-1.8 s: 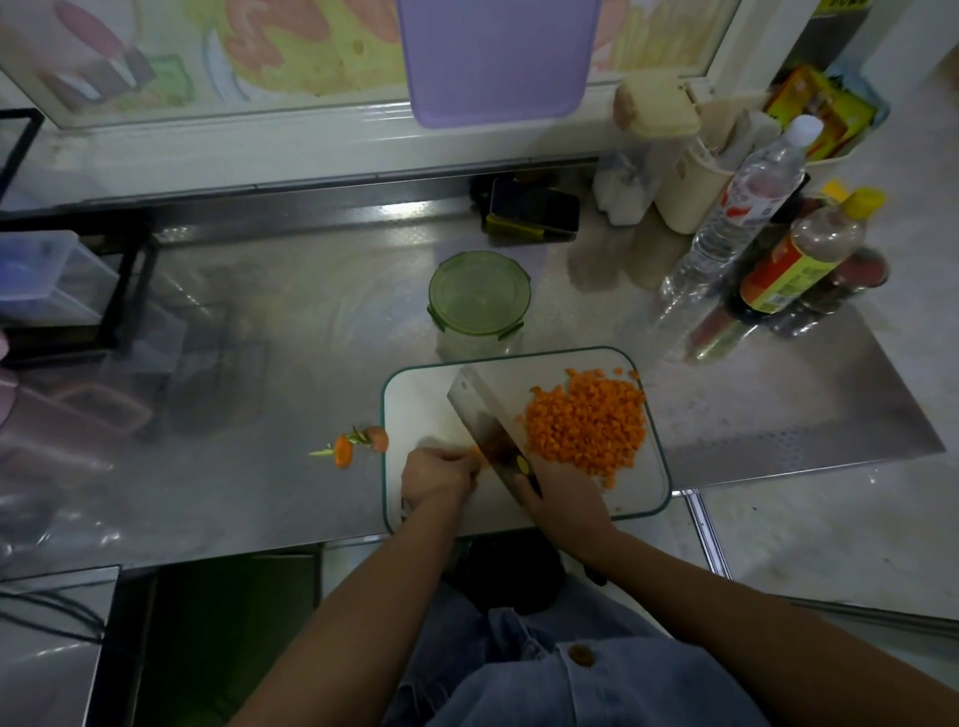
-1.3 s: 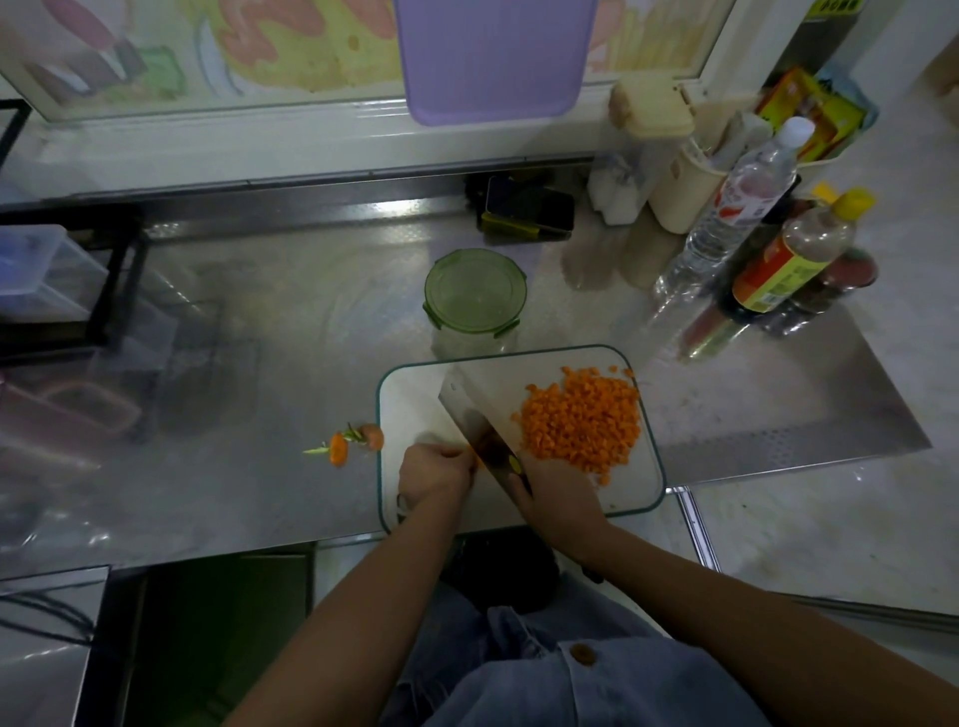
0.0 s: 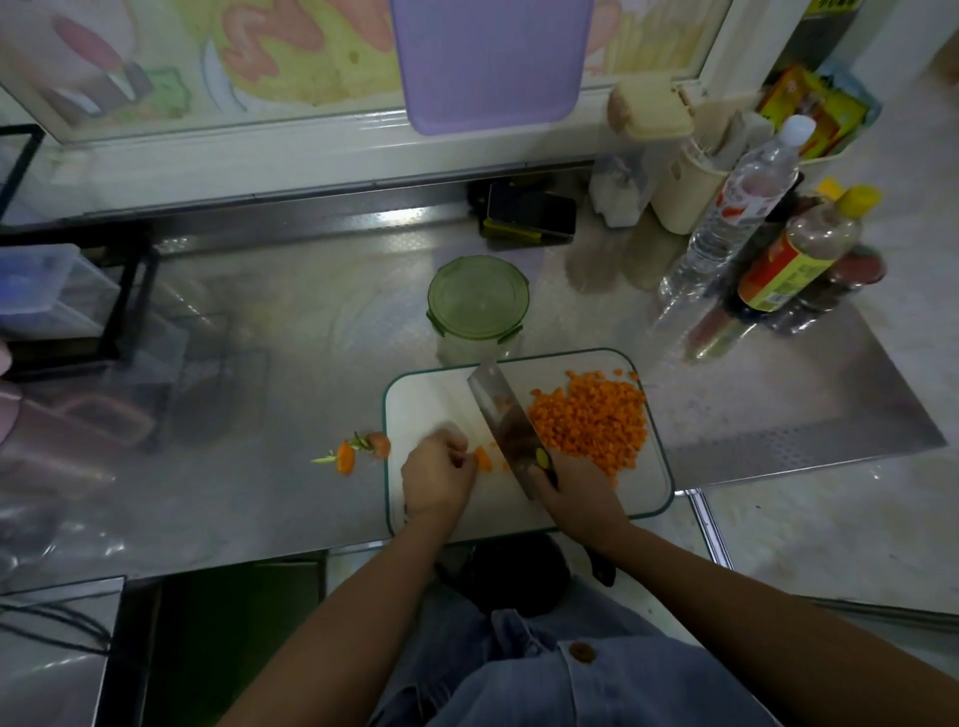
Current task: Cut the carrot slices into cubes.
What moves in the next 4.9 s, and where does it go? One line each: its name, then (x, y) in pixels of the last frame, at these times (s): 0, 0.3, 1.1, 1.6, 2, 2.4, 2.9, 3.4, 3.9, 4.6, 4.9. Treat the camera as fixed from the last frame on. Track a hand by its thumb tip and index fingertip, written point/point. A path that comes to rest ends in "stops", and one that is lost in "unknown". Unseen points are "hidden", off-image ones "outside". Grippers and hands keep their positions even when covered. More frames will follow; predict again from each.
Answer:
cleaver with black handle: (518, 444) (527, 444) (554, 430) (554, 431) (536, 433) (530, 440) (514, 443) (517, 444) (506, 436) stops
small bunch of carrot slices: (481, 459) (487, 459) (520, 451) (521, 450) (481, 462) (483, 461) stops
left hand: (470, 453)/(466, 448) (475, 456)/(487, 441) (509, 447)/(503, 445) (515, 454)/(507, 448) (478, 443)/(469, 440) (480, 462)/(481, 436) (488, 459)/(479, 458) (497, 454)/(490, 456) (493, 455)/(496, 456) (490, 453)/(490, 457) (487, 454)/(487, 456)
right hand: (533, 465)/(546, 485) (537, 467)/(552, 487) (559, 458)/(569, 472) (558, 456)/(565, 475) (541, 460)/(554, 476) (538, 464)/(547, 481) (529, 467)/(540, 479) (532, 463)/(541, 471) (519, 458)/(526, 457) (512, 459)/(520, 459) (513, 461)/(521, 464)

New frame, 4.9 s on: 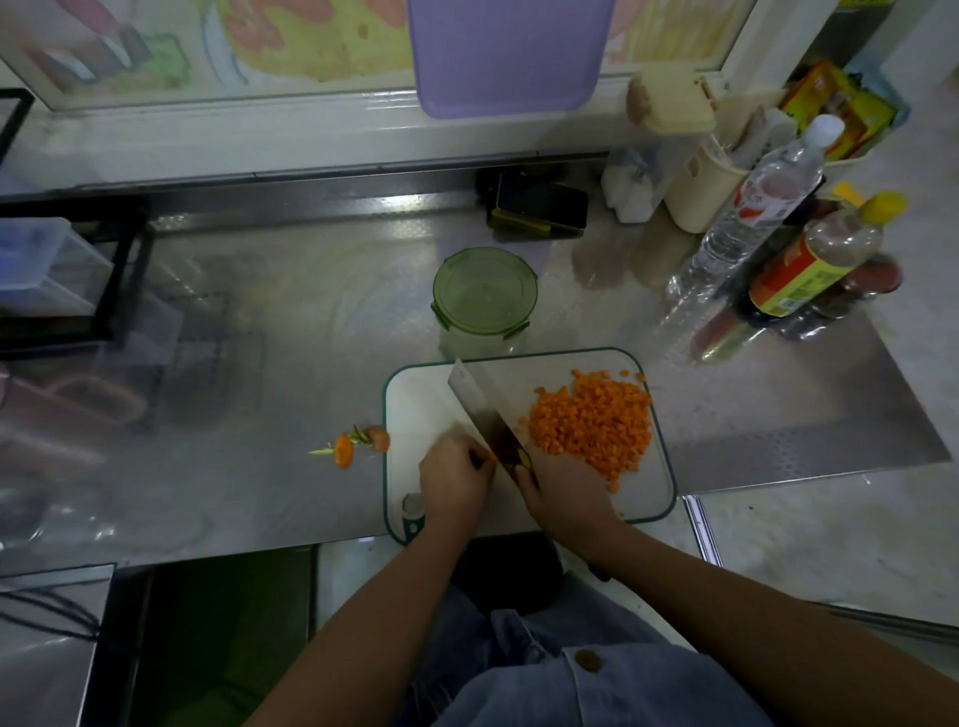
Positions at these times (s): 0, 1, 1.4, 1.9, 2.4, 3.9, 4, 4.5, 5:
cleaver with black handle: (502, 438) (491, 448) (504, 437) (517, 444) (543, 431) (495, 447) (495, 447) (571, 434) (602, 437)
small bunch of carrot slices: (491, 460) (506, 445) hidden hidden hidden hidden hidden hidden hidden
left hand: (489, 453)/(489, 454) (477, 456)/(471, 466) (478, 457)/(476, 463) (462, 447)/(464, 443) (495, 428)/(507, 443) (486, 425)/(495, 455) (488, 425)/(493, 455) (544, 428)/(537, 397) (575, 450)/(561, 402)
right hand: (515, 461)/(523, 464) (505, 468)/(511, 466) (512, 454)/(517, 441) (527, 466)/(531, 472) (552, 460)/(560, 463) (520, 455)/(516, 441) (504, 472)/(504, 440) (573, 448)/(568, 448) (609, 440)/(595, 455)

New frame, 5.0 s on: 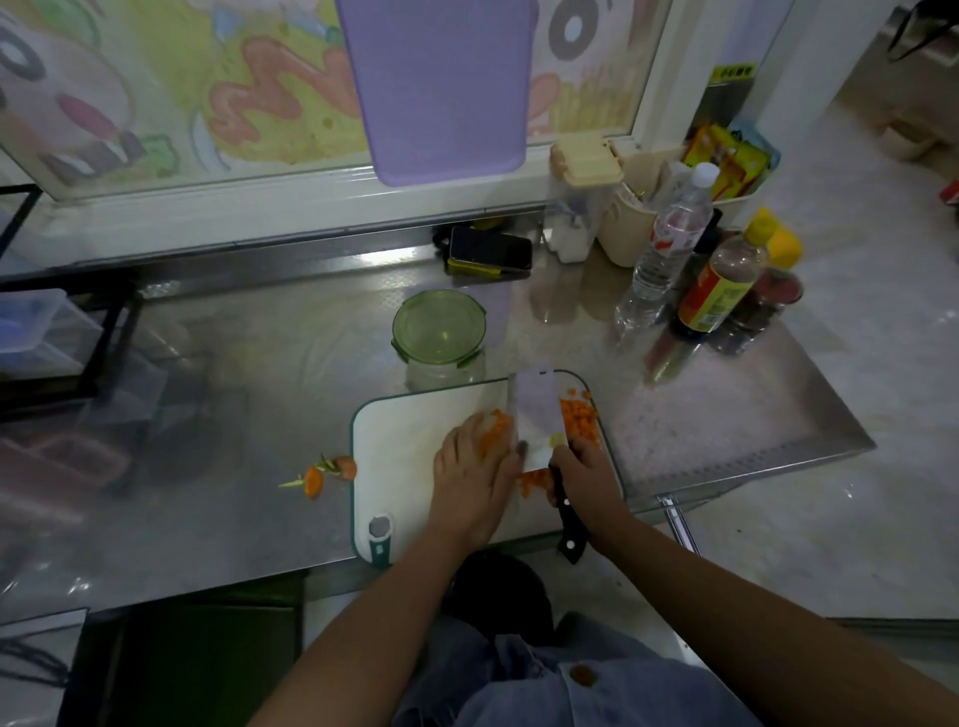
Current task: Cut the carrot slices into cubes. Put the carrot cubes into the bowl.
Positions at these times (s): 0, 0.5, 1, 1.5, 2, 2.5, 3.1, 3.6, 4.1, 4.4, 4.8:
cleaver with black handle: (544, 442) (522, 440) (495, 454) (515, 438) (647, 399) (625, 417) (627, 401) stops
pile of diced carrot: (571, 427) (571, 427) (571, 427) (571, 427) (571, 427) (571, 427) (530, 440) (527, 452) (522, 460) (544, 473) (544, 473)
left hand: (515, 453)/(507, 416) (523, 411)/(526, 436) (461, 430)/(477, 457) (485, 420)/(499, 441) (516, 421)/(508, 411) (495, 438)/(475, 413) (485, 432)/(473, 407) (464, 434)/(449, 409) (427, 386)/(422, 387) (416, 348)/(401, 353) (430, 345)/(412, 347)
right hand: (554, 447)/(543, 463) (518, 468)/(521, 448) (525, 446)/(516, 440) (512, 476)/(519, 435) (644, 426)/(649, 424) (633, 452)/(639, 421) (547, 415)/(564, 383) (544, 407)/(557, 380) (517, 398)/(516, 373) (464, 354)/(478, 353) (477, 345)/(491, 348)

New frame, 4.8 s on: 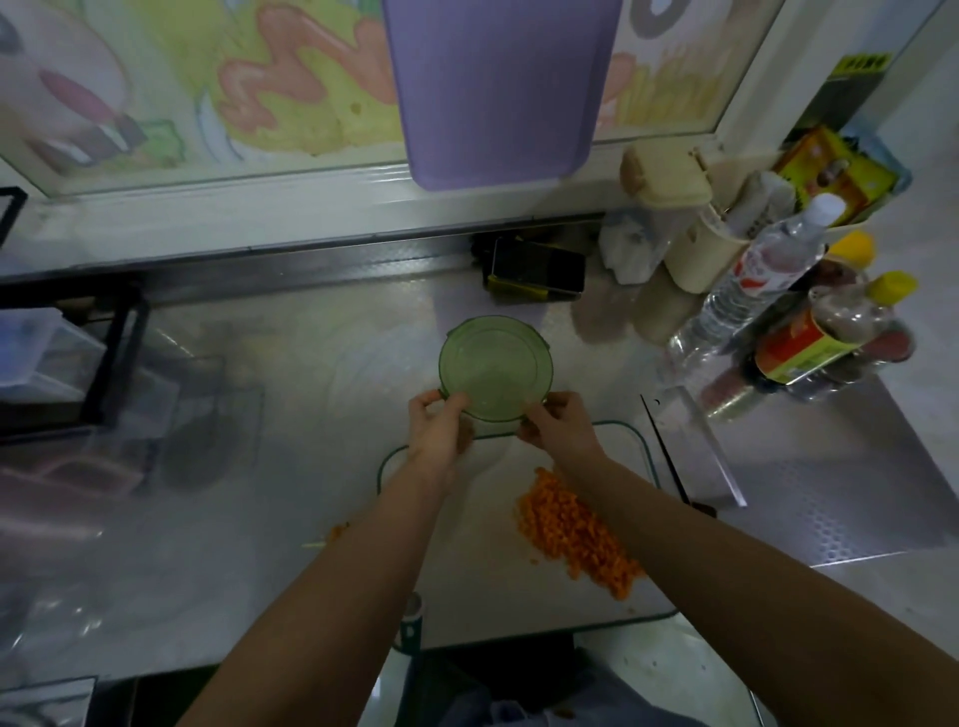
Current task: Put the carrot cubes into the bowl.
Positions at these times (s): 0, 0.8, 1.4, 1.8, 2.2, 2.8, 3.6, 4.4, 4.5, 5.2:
clear round plastic bowl: (494, 390) (556, 461) (583, 506) (575, 488) (584, 523) (547, 483) (578, 466) (624, 477) (622, 480) (594, 564)
round green clip lid: (496, 367) (561, 446) (593, 499) (581, 470) (588, 511) (553, 460) (641, 415) (789, 479) stops
left hand: (472, 396)/(450, 395) (544, 452)/(524, 426) (575, 502)/(558, 461) (577, 499)/(551, 469) (583, 527)/(569, 481) (542, 466)/(530, 445) (556, 436)/(586, 442) (578, 454)/(622, 467) (577, 461)/(617, 468) (556, 555)/(560, 548)
right hand: (526, 399)/(540, 399) (617, 404)/(624, 442) (631, 416)/(627, 450) (665, 429)/(651, 471) (620, 427)/(625, 466) (584, 497)/(580, 424) (698, 427)/(676, 412) (769, 514)/(757, 522) (750, 494)/(744, 516) (653, 534)/(629, 553)

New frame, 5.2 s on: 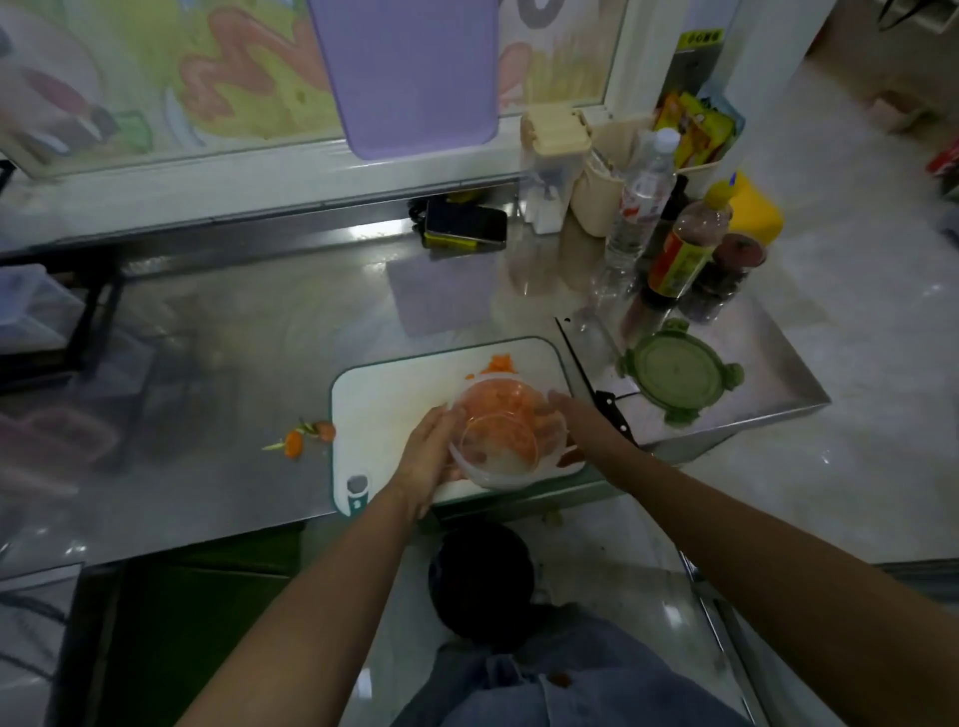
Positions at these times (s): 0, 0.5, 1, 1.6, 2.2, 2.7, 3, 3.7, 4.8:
pile of diced carrot: (502, 411) (502, 411) (502, 411) (485, 428) (480, 432) (474, 437) (470, 438) (460, 440) (450, 451)
clear round plastic bowl: (506, 432) (473, 566) (499, 557) (508, 554) (508, 545) (500, 549) (498, 549) (491, 551) (479, 553)
left hand: (464, 406)/(474, 412) (440, 537)/(448, 539) (466, 550)/(465, 541) (474, 548)/(477, 534) (475, 540)/(480, 528) (464, 522)/(468, 523) (459, 531)/(461, 527) (451, 512)/(462, 520) (441, 512)/(456, 521)
right hand: (546, 393)/(533, 417) (555, 468)/(547, 471) (546, 500)/(540, 497) (520, 444)/(515, 415) (513, 485)/(505, 443) (497, 524)/(479, 498) (478, 439)/(469, 409) (480, 508)/(463, 488) (462, 499)/(452, 474)

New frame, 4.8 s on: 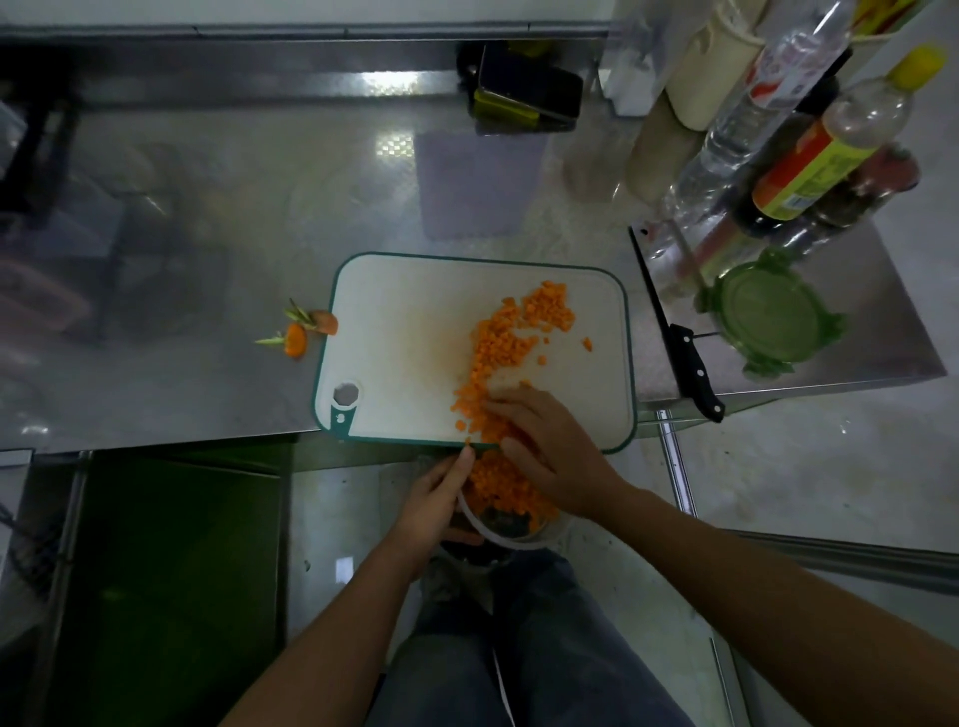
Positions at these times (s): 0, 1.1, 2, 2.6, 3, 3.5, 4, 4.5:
pile of diced carrot: (502, 375) (485, 480) (472, 492) (470, 495) (481, 495) (509, 490) stops
clear round plastic bowl: (511, 496) (491, 497) (476, 498) (475, 498) (490, 497) (515, 496) (512, 497) (506, 498)
left hand: (473, 445)/(484, 456) (442, 448)/(459, 456) (423, 450)/(442, 456) (423, 448)/(444, 460) (442, 446)/(465, 457) (461, 447)/(482, 454) (458, 440)/(483, 452) (452, 445)/(475, 454)
right hand: (502, 434)/(489, 401) (496, 419)/(477, 400) (485, 444)/(469, 430) (490, 465)/(465, 453) (494, 486)/(480, 436) (526, 319)/(524, 287) (542, 341)/(529, 315) (507, 325)/(486, 311)

